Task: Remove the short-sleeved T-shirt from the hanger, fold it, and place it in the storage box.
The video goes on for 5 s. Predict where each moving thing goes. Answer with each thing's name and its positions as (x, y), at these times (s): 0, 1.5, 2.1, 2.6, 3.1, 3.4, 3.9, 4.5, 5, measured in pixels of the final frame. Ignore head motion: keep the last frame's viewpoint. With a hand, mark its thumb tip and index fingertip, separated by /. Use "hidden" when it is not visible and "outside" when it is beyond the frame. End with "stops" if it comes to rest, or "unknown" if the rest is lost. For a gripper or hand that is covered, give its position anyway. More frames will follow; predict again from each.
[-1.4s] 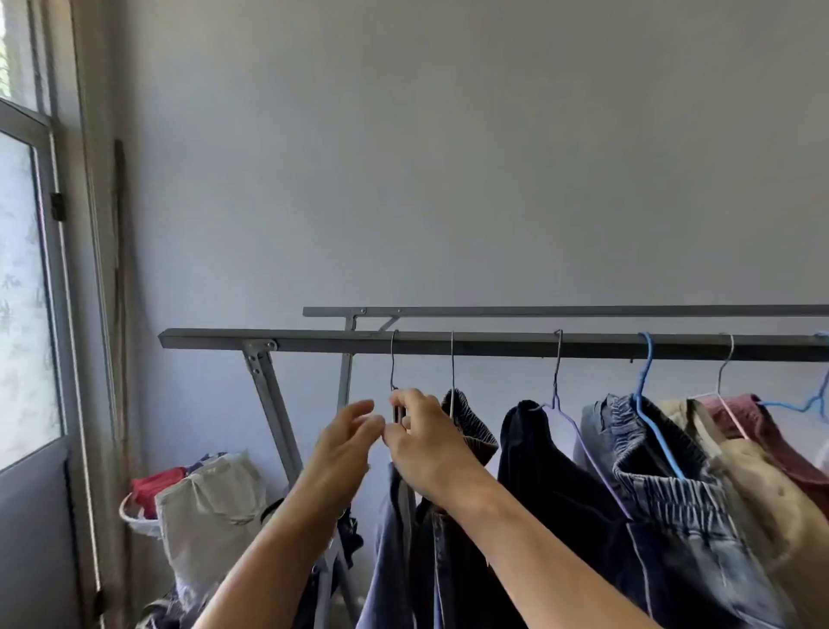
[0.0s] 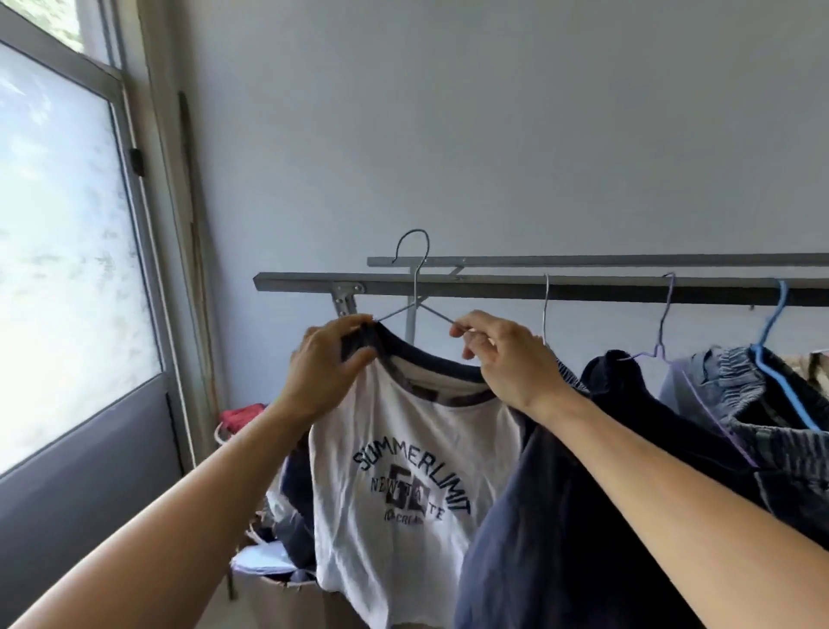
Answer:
white and navy printed T-shirt: (414, 493) (253, 555) (260, 517) (251, 506) (214, 551) (209, 562) (204, 614) (245, 617) outside
gray wire hanger: (417, 318) (288, 384) (386, 382) (415, 359) (408, 359) stops
left hand: (376, 350)/(371, 316) (218, 372)/(215, 393) (226, 377)/(221, 403) (282, 367)/(274, 385) (257, 361)/(253, 379) (233, 357)/(231, 375) (191, 399)/(204, 395) (154, 455)/(157, 460) (249, 463)/(242, 477)
right hand: (468, 328)/(448, 333) (385, 357)/(370, 339) (384, 335)/(385, 353) (418, 309)/(412, 323) (279, 361)/(271, 331) (252, 405)/(249, 416) (298, 527)/(318, 515) (361, 411)/(358, 441) (313, 440)/(316, 461)

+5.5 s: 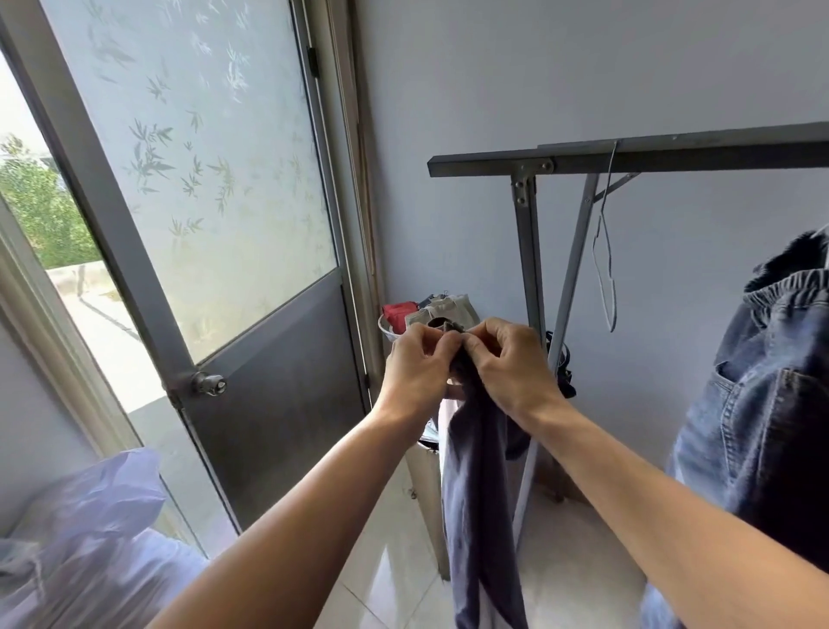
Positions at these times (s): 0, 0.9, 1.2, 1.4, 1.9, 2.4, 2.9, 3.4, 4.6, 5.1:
white and navy printed T-shirt: (479, 493) (436, 471) (424, 475) (435, 448) (456, 431) (458, 434) (454, 424) (471, 437) (479, 434) (503, 402)
left hand: (453, 326)/(454, 342) (497, 322)/(470, 320) (501, 315)/(473, 309) (494, 308)/(468, 302) (458, 314)/(415, 317) (509, 276)/(495, 280) (460, 236)/(443, 246) (449, 360)/(449, 368) (459, 349)/(457, 356) (447, 378)/(457, 416)
right hand: (460, 330)/(458, 343) (502, 371)/(505, 379) (464, 358)/(466, 353) (490, 377)/(481, 374) (506, 318)/(496, 336) (482, 324)/(490, 342) (455, 369)/(458, 368) (468, 336)/(481, 312) (512, 366)/(487, 362) (513, 348)/(514, 347)

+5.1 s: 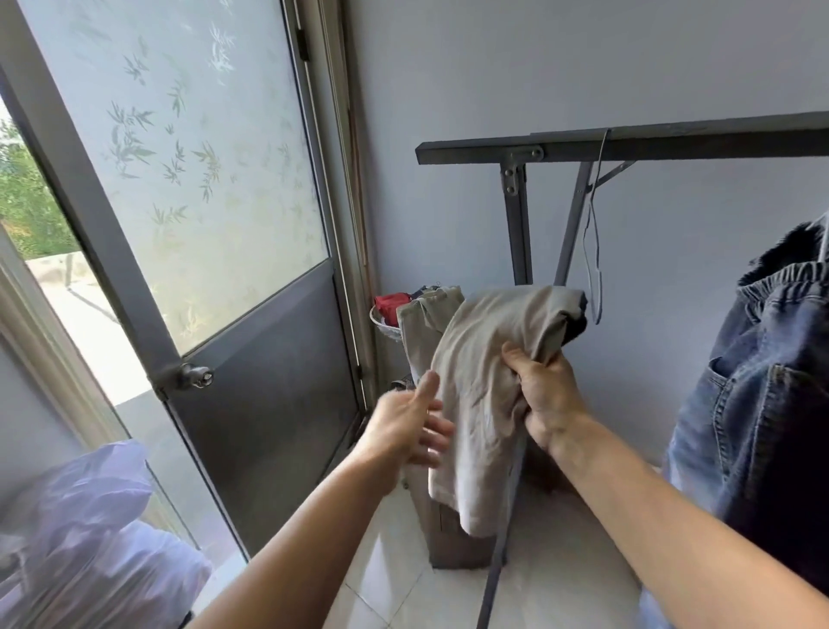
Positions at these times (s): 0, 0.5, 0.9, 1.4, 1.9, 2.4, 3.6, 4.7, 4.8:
white and navy printed T-shirt: (490, 396) (454, 390) (447, 441) (474, 417) (483, 410) (478, 438) (413, 548) outside outside
left hand: (432, 371)/(442, 409) (449, 382)/(443, 388) (463, 400)/(450, 400) (416, 361)/(397, 356) (406, 345)/(418, 361) (387, 348)/(453, 374) (370, 536)/(376, 535) outside outside
right hand: (500, 340)/(501, 340) (461, 395)/(441, 406) (450, 398)/(468, 333) (512, 340)/(504, 342) (517, 335)/(508, 340) (530, 331)/(506, 348) (445, 526)/(440, 520) outside outside

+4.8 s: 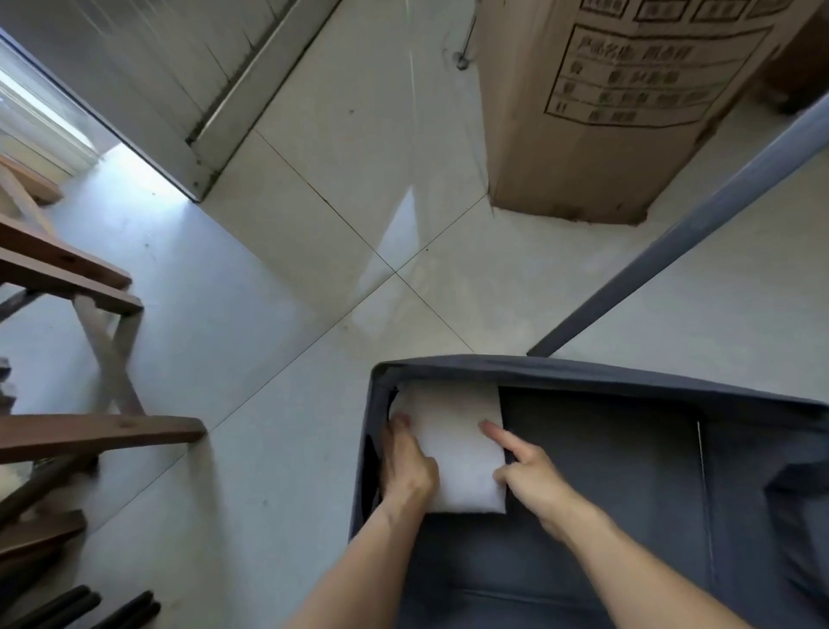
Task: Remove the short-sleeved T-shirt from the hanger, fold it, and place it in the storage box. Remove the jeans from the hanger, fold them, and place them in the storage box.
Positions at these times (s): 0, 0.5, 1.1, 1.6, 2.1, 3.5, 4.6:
left hand: (418, 454)/(407, 421) (452, 467)/(441, 438) unknown
right hand: (504, 482)/(479, 427) (516, 469)/(501, 443) unknown

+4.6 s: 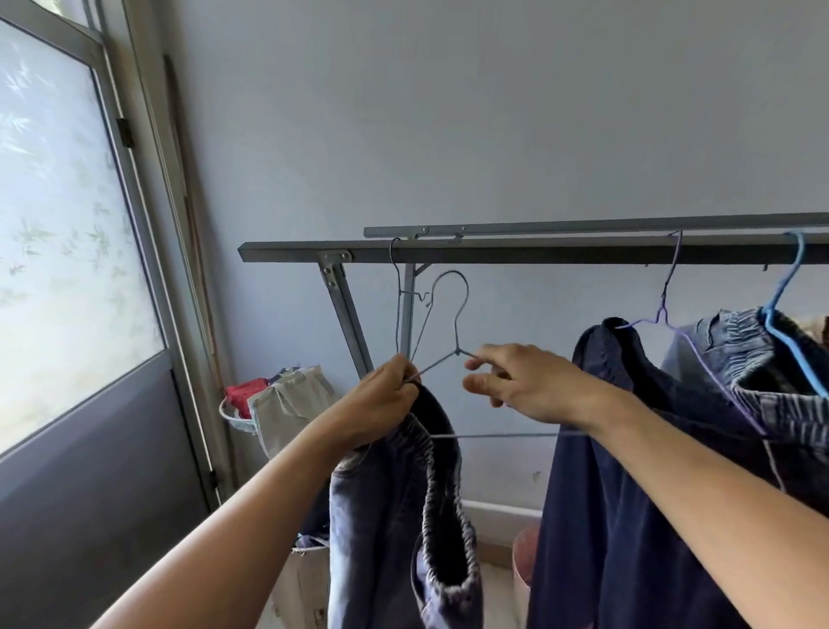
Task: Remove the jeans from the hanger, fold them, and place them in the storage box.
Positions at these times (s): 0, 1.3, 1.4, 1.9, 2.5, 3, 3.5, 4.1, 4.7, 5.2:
elastic-waist jeans with pocket patch: (402, 532) (309, 536) (302, 549) (303, 570) (304, 560) (299, 584) (302, 574) outside (295, 605) (299, 571)
silver wire hanger: (460, 383) (468, 334) (452, 347) stops
left hand: (407, 385)/(416, 385) (293, 369)/(291, 390) (288, 375)/(283, 395) (266, 376)/(262, 407) (217, 445)/(253, 448) (249, 474)/(211, 464) (256, 444)/(254, 434) (134, 527)/(81, 518) (200, 452)/(158, 473) (238, 363)/(250, 391)
right hand: (458, 377)/(462, 370) (478, 300)/(497, 294) (437, 292)/(461, 271) (218, 468)/(252, 427) (257, 408)/(246, 405) (259, 431)/(262, 442) (250, 439)/(255, 438) (304, 491)/(340, 479) (298, 433)/(315, 434) (216, 410)/(266, 396)

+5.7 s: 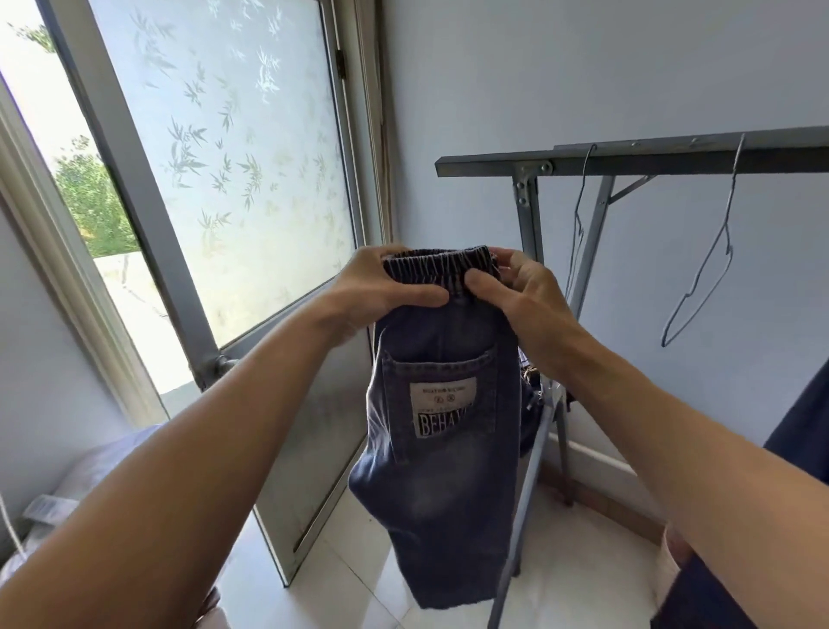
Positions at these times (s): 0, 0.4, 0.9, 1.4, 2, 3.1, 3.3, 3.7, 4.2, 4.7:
elastic-waist jeans with pocket patch: (443, 434) (428, 439) (446, 410) (426, 433) (436, 422) (440, 417) (441, 394) (432, 443) (444, 408) (448, 424)
left hand: (444, 298)/(431, 278) (419, 269)/(409, 266) (399, 388)/(403, 372) (368, 369)/(382, 343) (377, 348)/(386, 345) (377, 342)/(378, 310) (380, 331)/(369, 324) (404, 335)/(389, 336) (405, 331)/(361, 301) (408, 412)/(417, 397)
right hand: (464, 275)/(469, 256) (467, 307)/(455, 299) (492, 236)/(459, 257) (466, 346)/(456, 327) (501, 330)/(479, 316) (490, 318)/(476, 300) (502, 302)/(496, 292) (471, 321)/(477, 314) (464, 339)/(456, 335) (495, 308)/(481, 315)

